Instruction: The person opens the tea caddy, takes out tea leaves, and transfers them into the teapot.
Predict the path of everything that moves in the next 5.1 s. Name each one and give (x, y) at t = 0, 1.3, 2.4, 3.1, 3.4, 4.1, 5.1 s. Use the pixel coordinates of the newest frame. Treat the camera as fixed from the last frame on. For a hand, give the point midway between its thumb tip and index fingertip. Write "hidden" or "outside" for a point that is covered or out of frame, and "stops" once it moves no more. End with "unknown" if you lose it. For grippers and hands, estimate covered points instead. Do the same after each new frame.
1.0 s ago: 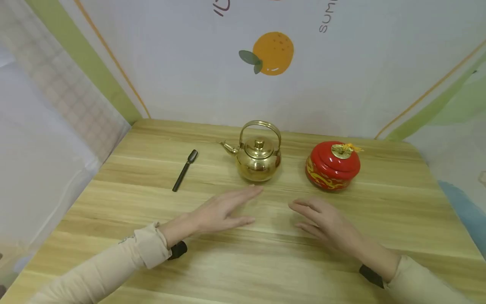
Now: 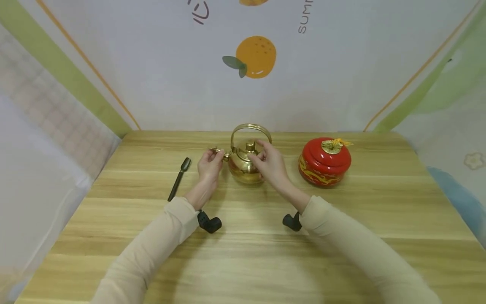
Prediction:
gold teapot lid: (250, 150) (250, 151) (251, 181) (256, 204) (258, 205) (259, 208) (266, 209)
right hand: (248, 147) (247, 143) (249, 178) (252, 203) (255, 205) (256, 207) (262, 201)

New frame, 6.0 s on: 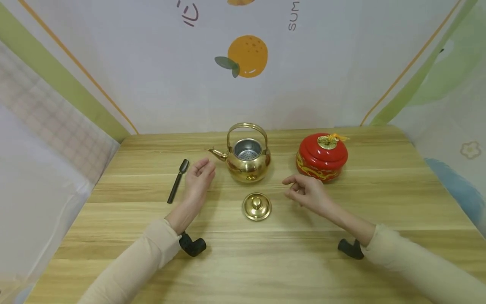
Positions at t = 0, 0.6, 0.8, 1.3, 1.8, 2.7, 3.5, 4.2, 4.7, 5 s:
red tea caddy lid with yellow tassel: (325, 147) (325, 147) (325, 147) (325, 147) (323, 147) (324, 147) (325, 148) (342, 146) (377, 169) (381, 185)
left hand: (208, 161) (266, 169) (282, 163) (295, 154) (304, 153) stops
right hand: (281, 190) (315, 165) (329, 154) (333, 142) (328, 141) (326, 141) (326, 142) (345, 142) (380, 166) (385, 182)

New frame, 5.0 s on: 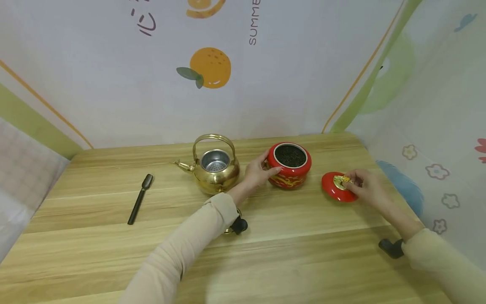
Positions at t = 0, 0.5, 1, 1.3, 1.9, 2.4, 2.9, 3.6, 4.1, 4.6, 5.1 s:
red tea caddy lid with yellow tassel: (339, 186) (336, 194) stops
left hand: (271, 158) (271, 157) (272, 157) (272, 158) (272, 157) (271, 159) (261, 175) (170, 194) (131, 199) (133, 204) (134, 208)
right hand: (343, 183) (339, 190) (340, 192) (339, 192) (344, 185) (330, 167) (315, 160) (301, 157) stops

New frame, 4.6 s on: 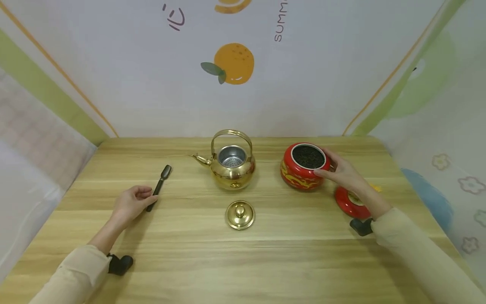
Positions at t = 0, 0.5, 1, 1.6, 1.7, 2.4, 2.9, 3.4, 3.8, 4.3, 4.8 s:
dark tea scoop: (159, 187) (160, 186) (160, 185) (158, 169) (161, 164) (236, 142) (287, 149) (293, 150) (293, 151) stops
left hand: (150, 193) (151, 198) (149, 198) (146, 180) (148, 174) (219, 149) (272, 151) (280, 149) (281, 143) (287, 141) (292, 147)

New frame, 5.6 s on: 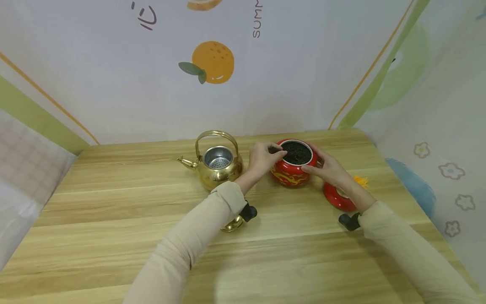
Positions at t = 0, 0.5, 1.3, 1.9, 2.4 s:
left hand: (280, 151) (279, 151) (272, 151) (269, 149) (264, 150)

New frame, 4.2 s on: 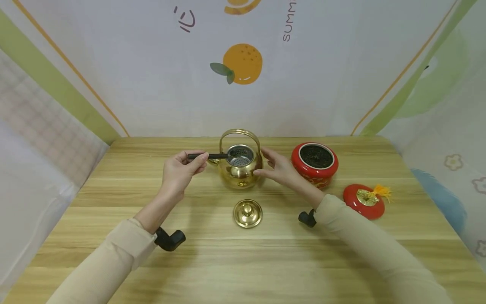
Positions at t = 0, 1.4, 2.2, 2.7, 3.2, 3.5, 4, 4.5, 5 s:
dark tea scoop: (217, 155) (222, 152) (219, 153) (218, 156) (239, 159) (259, 158) (289, 155) (299, 150) (301, 149)
left hand: (203, 154) (211, 147) (207, 149) (202, 152) (222, 155) (244, 153) (275, 147) (289, 143) (293, 141)
right hand: (253, 159) (248, 160) (249, 160) (257, 162) (289, 171) (320, 163) (327, 161) (324, 160) unknown

